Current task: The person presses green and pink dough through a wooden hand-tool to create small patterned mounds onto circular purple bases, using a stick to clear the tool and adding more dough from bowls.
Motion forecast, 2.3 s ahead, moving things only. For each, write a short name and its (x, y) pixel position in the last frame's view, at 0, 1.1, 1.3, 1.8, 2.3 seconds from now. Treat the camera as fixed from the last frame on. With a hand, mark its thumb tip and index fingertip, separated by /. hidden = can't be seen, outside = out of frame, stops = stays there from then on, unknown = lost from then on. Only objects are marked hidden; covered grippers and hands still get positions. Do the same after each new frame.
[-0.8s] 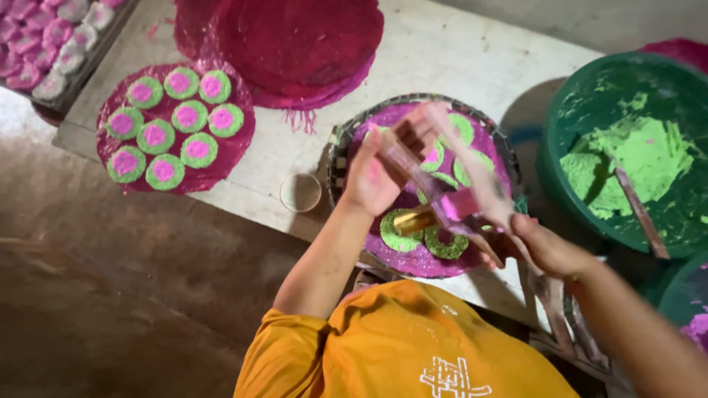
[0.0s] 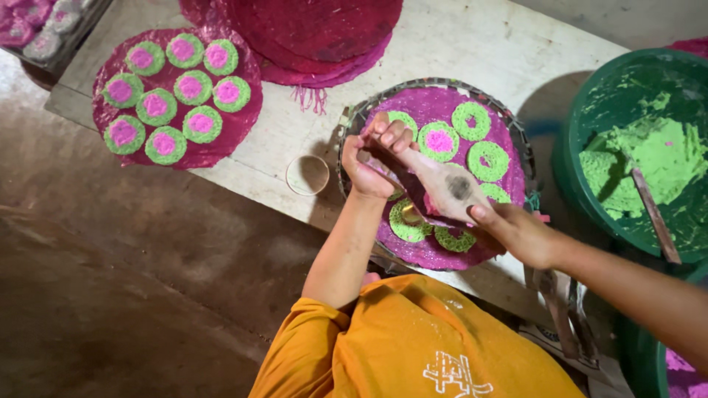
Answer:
wooden dough press with brass nozzle: (440, 188) (486, 198) (489, 188) (488, 150) (491, 154)
left hand: (361, 141)/(375, 137) (424, 134)/(440, 142) (430, 119)/(445, 132) (422, 76)/(440, 91) (431, 76)/(447, 88)
right hand: (477, 208)/(488, 244) (525, 227)/(523, 256) (524, 220)/(522, 248) (520, 178)/(516, 206) (524, 181)/(516, 212)

